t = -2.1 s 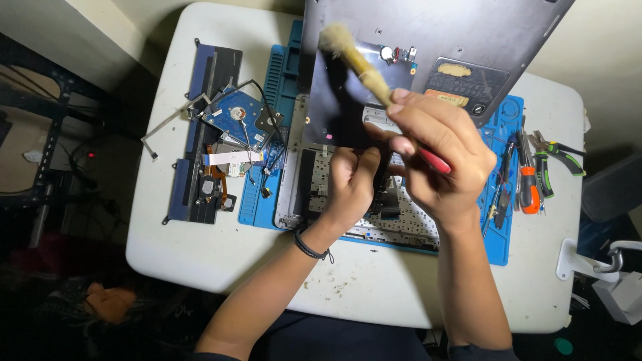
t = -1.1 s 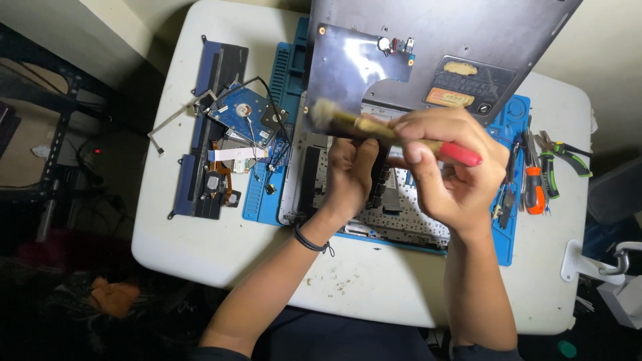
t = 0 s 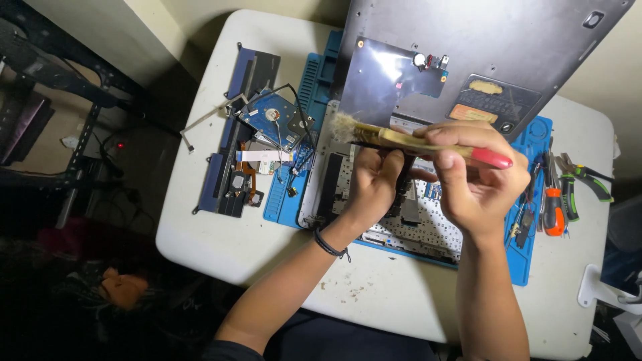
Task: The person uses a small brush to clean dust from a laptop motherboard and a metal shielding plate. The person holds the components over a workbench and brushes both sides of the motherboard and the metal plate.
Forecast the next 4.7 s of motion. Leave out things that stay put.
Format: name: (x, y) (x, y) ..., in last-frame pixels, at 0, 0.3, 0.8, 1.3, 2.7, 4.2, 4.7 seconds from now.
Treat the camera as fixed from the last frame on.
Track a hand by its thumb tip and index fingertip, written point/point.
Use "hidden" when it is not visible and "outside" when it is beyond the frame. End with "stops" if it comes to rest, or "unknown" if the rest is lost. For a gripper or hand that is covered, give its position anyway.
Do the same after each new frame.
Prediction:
wooden paintbrush with red-tipped handle: (409, 143) (426, 119) (432, 95) (454, 90) (447, 131) (495, 107) (474, 102)
laptop motherboard with black shielding film: (369, 100) (368, 111) (380, 115) (377, 113) (369, 113) (380, 114) (379, 113)
left hand: (402, 147)/(418, 142) (404, 146)/(421, 146) (409, 159)/(422, 150) (408, 153)/(423, 151) (409, 150)/(421, 146) (400, 145)/(418, 150) (399, 143)/(422, 148)
right hand: (447, 146)/(437, 143) (460, 137)/(449, 135) (455, 130)/(447, 109) (477, 125)/(470, 105) (478, 141)/(468, 139) (529, 118)/(516, 112) (495, 121)/(486, 120)

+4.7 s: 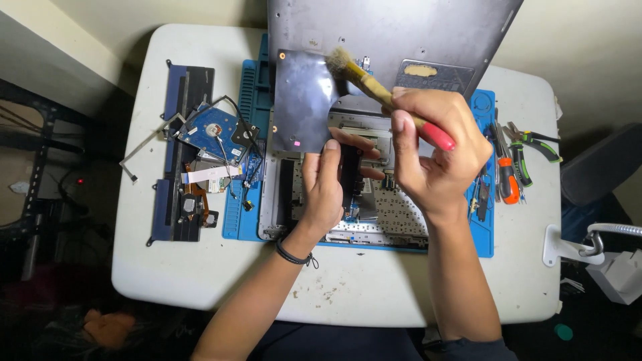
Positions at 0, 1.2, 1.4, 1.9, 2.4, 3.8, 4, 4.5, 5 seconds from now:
wooden paintbrush with red-tipped handle: (383, 94) (392, 91) (384, 118) (386, 97) (404, 89) (393, 95) (424, 92) (398, 94) (390, 94)
laptop motherboard with black shielding film: (310, 114) (306, 114) (294, 111) (299, 114) (297, 115) (309, 116) stops
left hand: (334, 142)/(360, 142) (330, 142)/(355, 146) (318, 137)/(337, 137) (323, 141)/(346, 141) (322, 141)/(337, 140) (334, 146)/(352, 146) (331, 144)/(348, 142) (333, 146)/(348, 143) (336, 145)/(353, 143)
right hand: (404, 111)/(399, 110) (414, 131)/(411, 117) (404, 134)/(398, 134) (410, 123)/(403, 117) (434, 116)/(431, 112) (439, 95)/(431, 89) (462, 89)/(459, 91) (431, 95)/(425, 90) (428, 97)/(425, 89)

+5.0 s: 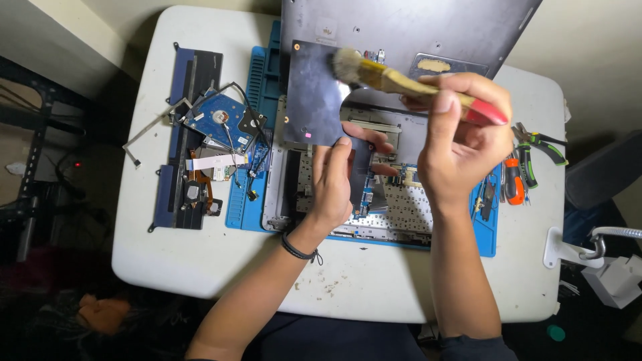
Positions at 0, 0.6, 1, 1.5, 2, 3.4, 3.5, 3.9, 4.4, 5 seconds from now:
wooden paintbrush with red-tipped handle: (409, 87) (409, 91) (395, 97) (426, 97) (389, 114) (402, 104) (389, 109) (487, 112) (387, 149) (424, 140)
laptop motherboard with black shielding film: (321, 105) (312, 113) (314, 112) (309, 112) (313, 114) (312, 109) (311, 113) (300, 108) (306, 106) (341, 109)
left hand: (347, 138)/(364, 137) (340, 140)/(360, 137) (342, 144)/(369, 138) (340, 143)/(357, 133) (344, 144)/(352, 140) (357, 147)/(361, 132) (358, 148)/(355, 136) (351, 139)/(345, 125) (352, 140)/(352, 123) (321, 171)/(363, 100)
right hand: (450, 91)/(445, 84) (446, 97)/(441, 90) (439, 109)/(438, 98) (456, 103)/(457, 104) (424, 112)/(415, 115) (436, 114)/(443, 107) (428, 111)/(427, 104) (567, 97)/(539, 94) (351, 162)/(380, 154) (396, 142)/(392, 136)

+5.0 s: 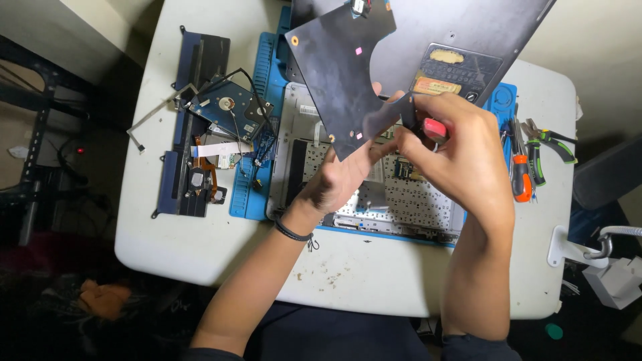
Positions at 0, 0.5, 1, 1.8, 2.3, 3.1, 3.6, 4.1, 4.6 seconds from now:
wooden paintbrush with red-tipped handle: (437, 131) (456, 138) (467, 140) (530, 142) (479, 125) (474, 141) (517, 127) (536, 110) (480, 119)
laptop motherboard with black shielding film: (353, 96) (371, 152) (381, 148) (382, 146) (385, 150) (378, 143) (382, 145) stops
left hand: (331, 159)/(375, 89) (269, 143)/(358, 78) (366, 191)/(389, 112) (372, 187)/(390, 122) (381, 184)/(388, 113) (373, 182)/(382, 114) (375, 188)/(387, 120) (377, 184)/(375, 115) (378, 187)/(389, 122)
right hand: (408, 133)/(404, 127) (428, 141)/(421, 128) (442, 143)/(434, 126) (509, 124)/(483, 142) (534, 131)/(519, 113) (527, 102)/(520, 115) (607, 97)/(567, 108) (623, 90)/(575, 101) (537, 93)/(529, 97)

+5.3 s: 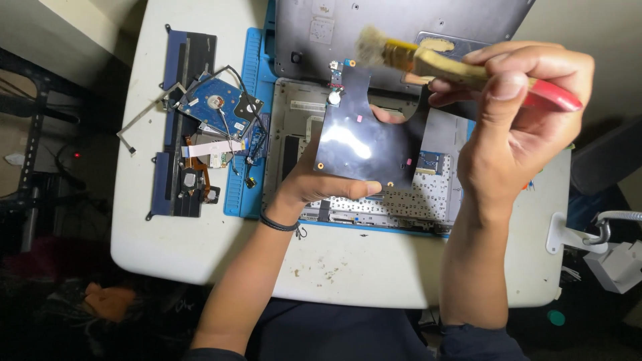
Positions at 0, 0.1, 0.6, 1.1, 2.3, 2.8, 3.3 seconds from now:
wooden paintbrush with red-tipped handle: (456, 71) (446, 82) (454, 87) (445, 96) (576, 94) (582, 102) (497, 157)
laptop motherboard with black shielding film: (381, 143) (382, 144) (384, 147) (384, 146) (361, 137) (361, 137) (355, 133)
left hand: (376, 187)/(384, 119) (378, 190)/(388, 121) (376, 193)/(393, 123) (378, 190)/(390, 120) (354, 183)/(363, 111) (357, 177)/(364, 117) (349, 177)/(345, 107)
right hand: (517, 72)/(510, 67) (515, 83)/(506, 75) (502, 94)/(506, 94) (486, 96)/(488, 98) outside/(621, 84) outside/(638, 129) (504, 112)/(509, 130)

